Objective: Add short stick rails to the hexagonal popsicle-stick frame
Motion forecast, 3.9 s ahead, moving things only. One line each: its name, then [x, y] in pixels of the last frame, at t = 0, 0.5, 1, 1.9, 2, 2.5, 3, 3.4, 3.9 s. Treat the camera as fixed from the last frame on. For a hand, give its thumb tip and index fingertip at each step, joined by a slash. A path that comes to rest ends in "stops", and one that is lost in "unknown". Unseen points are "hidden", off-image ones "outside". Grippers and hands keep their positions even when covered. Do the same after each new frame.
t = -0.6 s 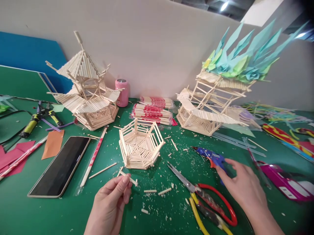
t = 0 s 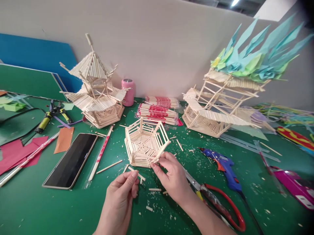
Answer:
hexagonal stick frame: [146, 144] [146, 140] [147, 137] [146, 137] [146, 136] [146, 136] [147, 137] [147, 137] [153, 139]
short wooden stick: [137, 174] hidden hidden [131, 144] [131, 143] [131, 144] [131, 144] [132, 144] hidden
left hand: [139, 171]/[138, 178] [140, 156]/[137, 165] [142, 145]/[137, 153] [140, 142]/[136, 153] [140, 142]/[136, 153] [140, 142]/[137, 153] [141, 142]/[137, 152] [141, 142]/[138, 153] [134, 145]/[132, 144]
right hand: [154, 162]/[151, 166] [155, 146]/[157, 157] [152, 140]/[163, 154] [151, 140]/[155, 157] [151, 141]/[154, 157] [149, 142]/[154, 157] [150, 143]/[149, 156] [150, 142]/[149, 155] [164, 139]/[162, 152]

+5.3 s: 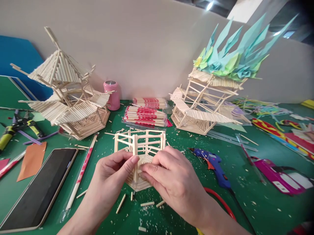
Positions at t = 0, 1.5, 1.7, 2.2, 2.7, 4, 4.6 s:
left hand: [140, 156]/[142, 163] [138, 159]/[139, 171] [138, 159]/[139, 172] [138, 159]/[138, 172] [138, 159]/[139, 170] [140, 160]/[140, 172] [138, 159]/[141, 168]
right hand: [147, 167]/[143, 172] [149, 166]/[154, 184] [149, 167]/[154, 184] [148, 170]/[154, 185] [146, 170]/[153, 185] [148, 171]/[150, 185] [176, 160]/[169, 156]

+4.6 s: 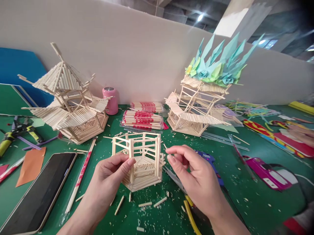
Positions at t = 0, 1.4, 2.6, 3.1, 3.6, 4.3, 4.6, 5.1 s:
hexagonal stick frame: [138, 161] [137, 158] [136, 159] [139, 159] [137, 157] [131, 155] stops
left hand: [136, 158]/[139, 167] [137, 177]/[142, 172] [137, 175]/[143, 174] [115, 177]/[113, 167] [130, 178]/[129, 170] [138, 177]/[136, 173] stops
right hand: [169, 158]/[164, 155] [151, 159]/[151, 164] [149, 161]/[151, 167] [150, 155]/[150, 162] [153, 150]/[153, 158] [143, 158]/[139, 165] [141, 158]/[140, 168] [142, 159]/[141, 169]

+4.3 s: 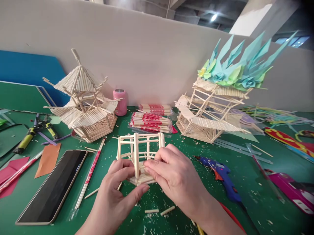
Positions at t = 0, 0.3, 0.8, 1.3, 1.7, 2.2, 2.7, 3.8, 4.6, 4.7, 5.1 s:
left hand: [146, 182]/[145, 177] [146, 183]/[145, 178] [146, 181]/[144, 177] [146, 183]/[144, 179] [146, 182]/[144, 178] [145, 184]/[143, 178] [138, 183]/[136, 176] [146, 172]/[147, 182] [149, 172]/[147, 182] [150, 171]/[147, 182] [148, 172]/[148, 185]
right hand: [152, 162]/[147, 169] [151, 162]/[149, 172] [151, 163]/[150, 174] [151, 164]/[152, 177] [152, 165]/[152, 178] [151, 168]/[147, 171] [162, 154]/[162, 164] [161, 156]/[161, 165] [158, 159]/[164, 174] stops

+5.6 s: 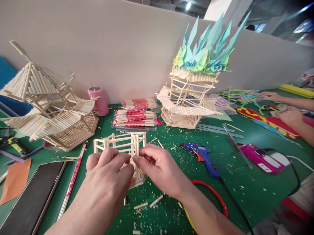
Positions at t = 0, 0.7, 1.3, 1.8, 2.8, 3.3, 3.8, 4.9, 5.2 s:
hexagonal stick frame: [122, 159] [121, 166] [120, 172] [125, 175] [123, 185] [126, 172] [127, 172] [129, 167] [129, 166]
left hand: [126, 171]/[127, 184] [101, 194]/[101, 193] [121, 215]/[126, 218] [128, 213]/[133, 214] [124, 213]/[128, 208] [123, 201]/[132, 218] [129, 204]/[138, 195] [139, 183]/[138, 192] [138, 184]/[138, 192]
right hand: [135, 156]/[143, 169] [139, 162]/[147, 174] [140, 176]/[143, 189] [143, 188]/[137, 191] [144, 225]/[137, 207] [144, 188]/[139, 191] [144, 166]/[143, 177] [144, 165]/[147, 181] [144, 165]/[149, 181]

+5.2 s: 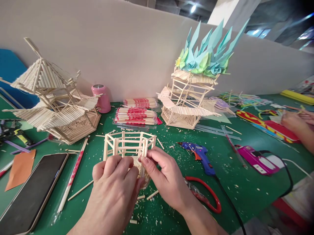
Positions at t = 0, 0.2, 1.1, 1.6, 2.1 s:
left hand: [137, 175]/[137, 182] [138, 176]/[137, 181] [141, 170]/[140, 178] [140, 172]/[139, 182] [135, 173]/[143, 175]
right hand: [144, 157]/[147, 171] [144, 156]/[145, 170] [143, 158]/[144, 167] stops

